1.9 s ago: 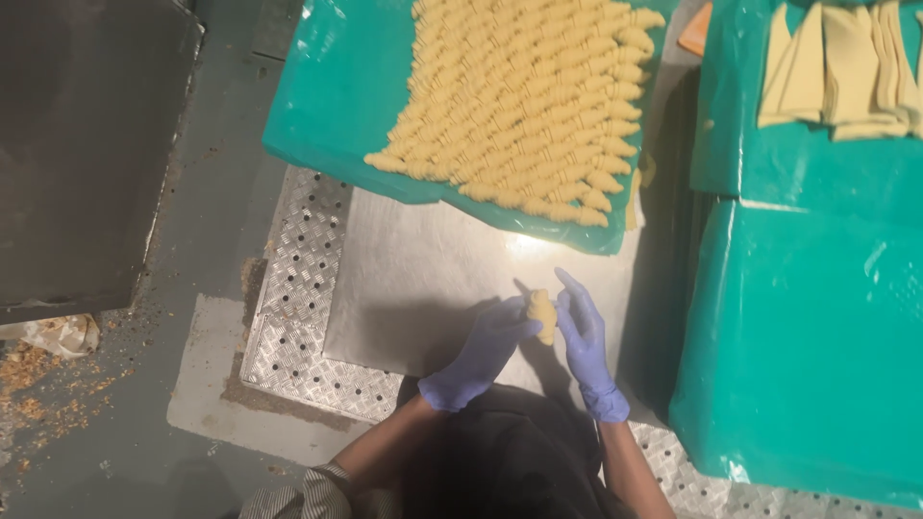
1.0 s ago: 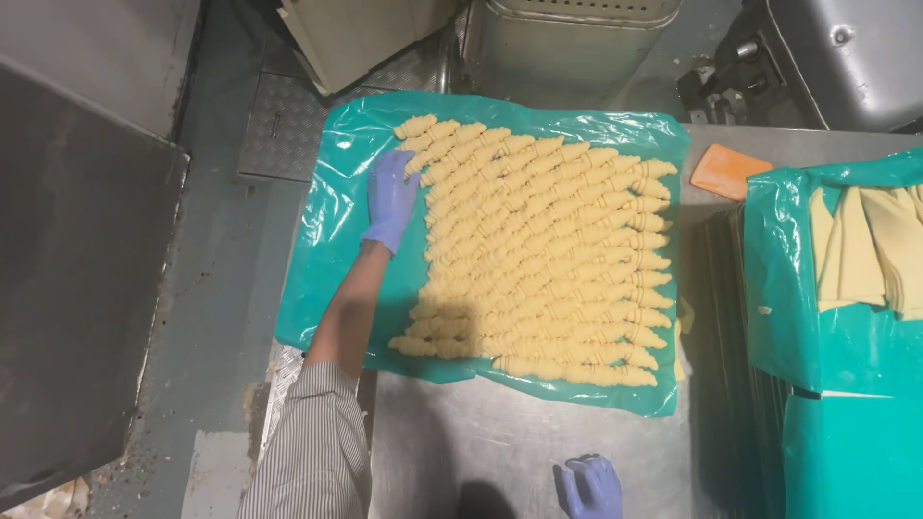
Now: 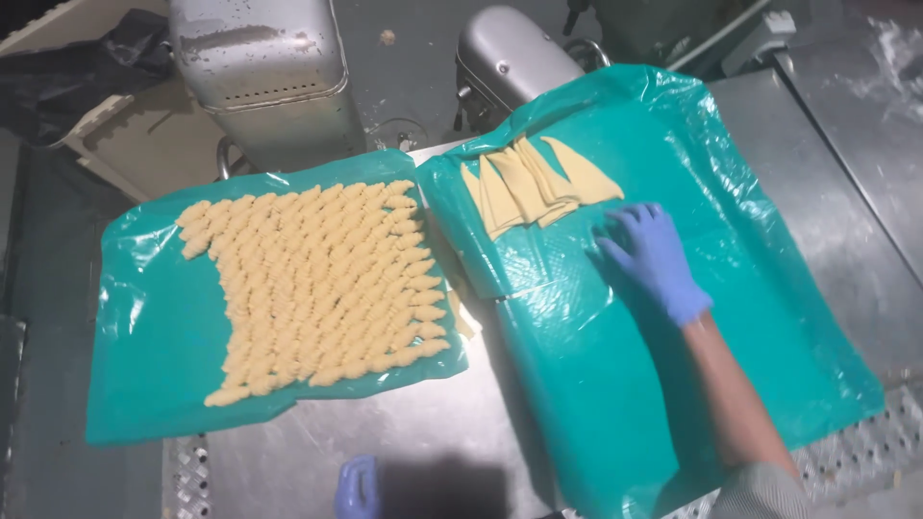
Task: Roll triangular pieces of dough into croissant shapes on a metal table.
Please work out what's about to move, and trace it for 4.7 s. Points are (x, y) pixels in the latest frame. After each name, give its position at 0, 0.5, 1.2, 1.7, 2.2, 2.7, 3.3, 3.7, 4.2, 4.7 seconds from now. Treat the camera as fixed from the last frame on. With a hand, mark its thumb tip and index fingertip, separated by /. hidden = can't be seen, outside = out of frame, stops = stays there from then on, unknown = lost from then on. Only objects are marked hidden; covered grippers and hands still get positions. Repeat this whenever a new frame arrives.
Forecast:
croissant dough piece: (584, 176) (582, 154) (505, 320) (409, 499) (427, 492) (425, 509) outside (403, 510) (407, 489) (407, 476)
left hand: (366, 460)/(365, 457) (431, 468)/(432, 472) (464, 456)/(477, 436) (389, 499)/(413, 479) (408, 514)/(408, 492) outside/(423, 510) outside outside stops
right hand: (598, 249)/(606, 226) (600, 166)/(601, 166) (505, 301)/(503, 297) (451, 492)/(430, 507) (436, 468)/(420, 465) (421, 475)/(410, 478) (404, 488)/(395, 490) (398, 488)/(391, 490) (396, 428)/(389, 433) (401, 374)/(393, 379)

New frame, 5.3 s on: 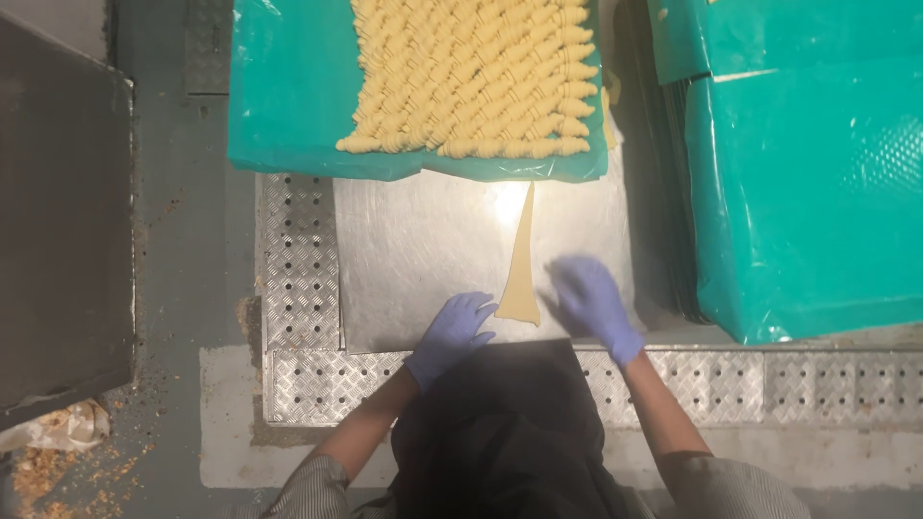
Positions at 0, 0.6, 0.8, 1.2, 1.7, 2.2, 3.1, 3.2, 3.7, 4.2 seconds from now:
left hand: (493, 334)/(494, 302) (483, 326)/(485, 320) (484, 332)/(490, 321) (498, 324)/(500, 317) (502, 318)/(506, 302) (490, 324)/(497, 318) (505, 333)/(496, 319) (505, 332)/(496, 320) (505, 328)/(496, 320) (503, 318)/(500, 306)
right hand: (548, 287)/(552, 263) (535, 336)/(534, 321) (535, 336)/(533, 325) (527, 329)/(528, 322) (523, 314)/(523, 307) (529, 333)/(527, 322) (513, 334)/(522, 319) stops

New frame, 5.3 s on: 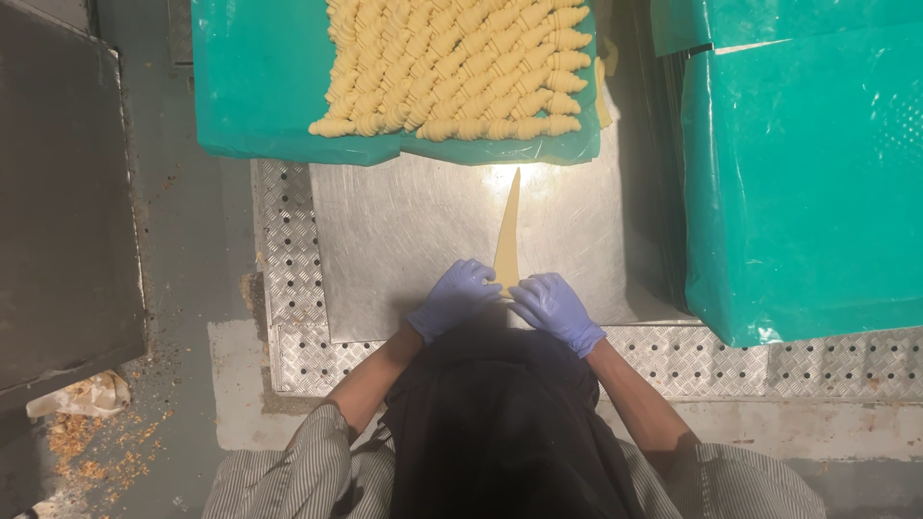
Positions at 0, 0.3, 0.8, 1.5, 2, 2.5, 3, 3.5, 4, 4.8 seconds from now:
croissant dough piece: (506, 257) (506, 256) (510, 255) (510, 247) (509, 248) (513, 242) (525, 243) (538, 260) stops
left hand: (495, 295)/(495, 291) (495, 297)/(498, 287) (500, 292)/(499, 284) (504, 282)/(503, 267) (505, 278)/(506, 257) (509, 274)/(518, 244) (510, 253)/(526, 242) (526, 270)/(541, 251) (539, 283)/(550, 257) (534, 275)/(546, 249)
right hand: (511, 305)/(512, 289) (512, 302)/(514, 289) (513, 299)/(515, 282) (510, 287)/(514, 271) (510, 280)/(512, 262) (514, 272)/(516, 254) (527, 259)/(532, 209) (546, 274)/(545, 219) (554, 280)/(554, 222) (553, 276)/(552, 222)

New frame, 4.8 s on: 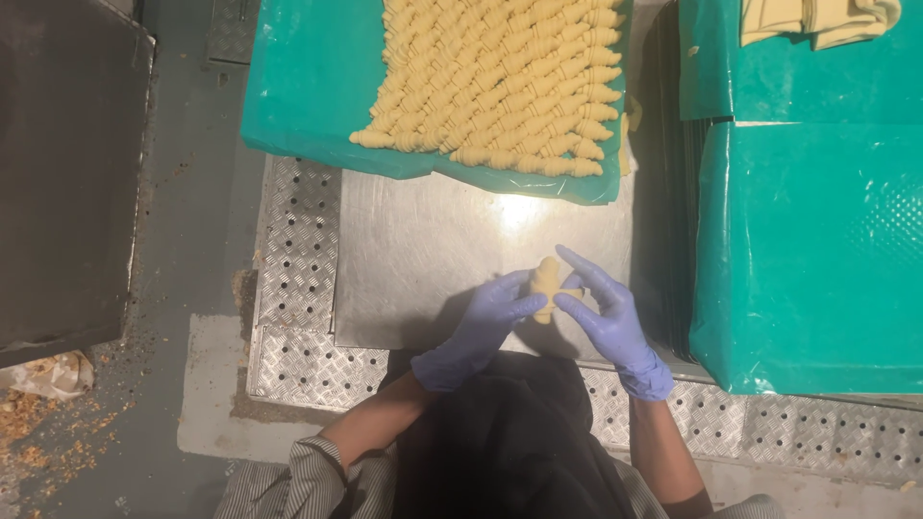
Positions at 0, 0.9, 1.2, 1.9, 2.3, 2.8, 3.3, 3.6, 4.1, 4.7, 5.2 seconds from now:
croissant dough piece: (547, 287) (546, 289) (550, 285) (551, 281) (550, 270) (397, 37) outside outside stops
left hand: (541, 299)/(553, 277) (542, 300)/(556, 281) (542, 299)/(554, 279) (542, 294)/(553, 269) (543, 283)/(552, 271) (412, 68)/(407, 47) (380, 7)/outside (371, 12)/outside (416, 158)/(413, 165) (462, 282)/(460, 286) (525, 271)/(528, 256)
right hand: (558, 303)/(564, 251) (559, 300)/(567, 250) (562, 299)/(569, 250) (564, 291)/(568, 246) (560, 268)/(569, 227) (580, 244)/(593, 216) (585, 265)/(603, 241) (573, 265)/(587, 239) (905, 51)/outside outside outside

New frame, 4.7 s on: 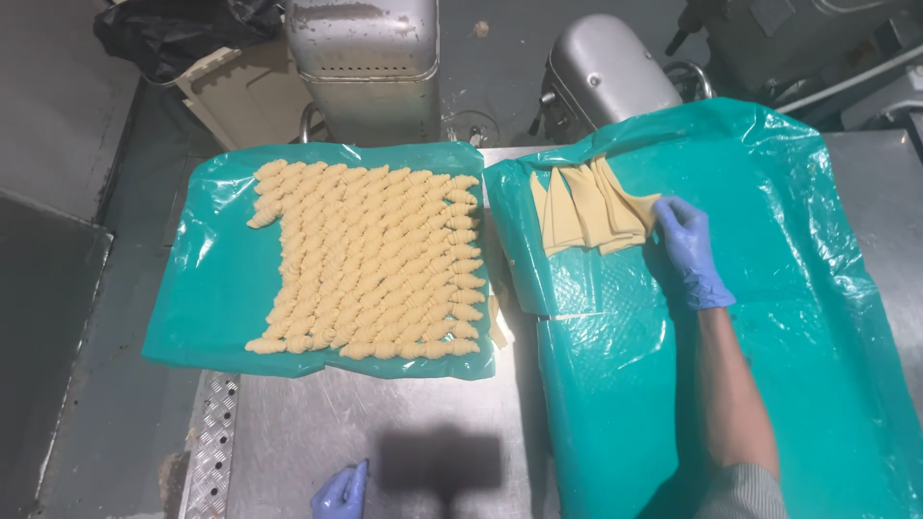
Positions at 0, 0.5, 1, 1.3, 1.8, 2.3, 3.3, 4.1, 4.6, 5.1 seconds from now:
flat dough triangle: (632, 202) (624, 228) (369, 469) (382, 488) (378, 492) (382, 477) (388, 452) (387, 475) stops
left hand: (363, 467)/(362, 471) (409, 464)/(414, 446) (354, 483)/(374, 461) (368, 481)/(393, 459) outside outside/(399, 503) outside/(400, 501) outside/(363, 512) (376, 509)/(373, 506) (370, 499)/(373, 486)
right hand: (655, 207)/(648, 209) (652, 208)/(644, 214) (412, 487)/(402, 488) (389, 460)/(373, 461) (384, 464)/(376, 461) (386, 451)/(381, 449) (409, 336)/(405, 342) outside/(402, 515) (397, 512)/(396, 505) (399, 509)/(397, 499)

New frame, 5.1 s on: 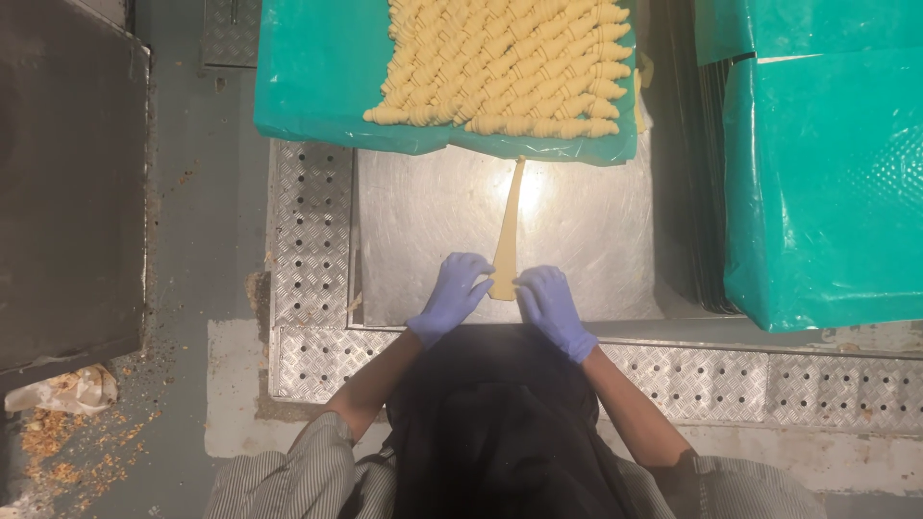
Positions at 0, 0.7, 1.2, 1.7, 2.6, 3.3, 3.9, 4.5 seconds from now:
left hand: (490, 282)/(491, 271) (494, 307)/(493, 291) (498, 296)/(492, 290) (496, 289)/(495, 283) (495, 295)/(493, 287) (499, 290)/(499, 279) (501, 278)/(503, 266) (501, 272)/(505, 254)
right hand: (520, 291)/(518, 282) (502, 305)/(517, 296) (502, 298)/(516, 293) (506, 301)/(509, 295) (509, 296)/(509, 286) (509, 292)/(509, 281) (508, 280)/(508, 264) (504, 276)/(507, 254)

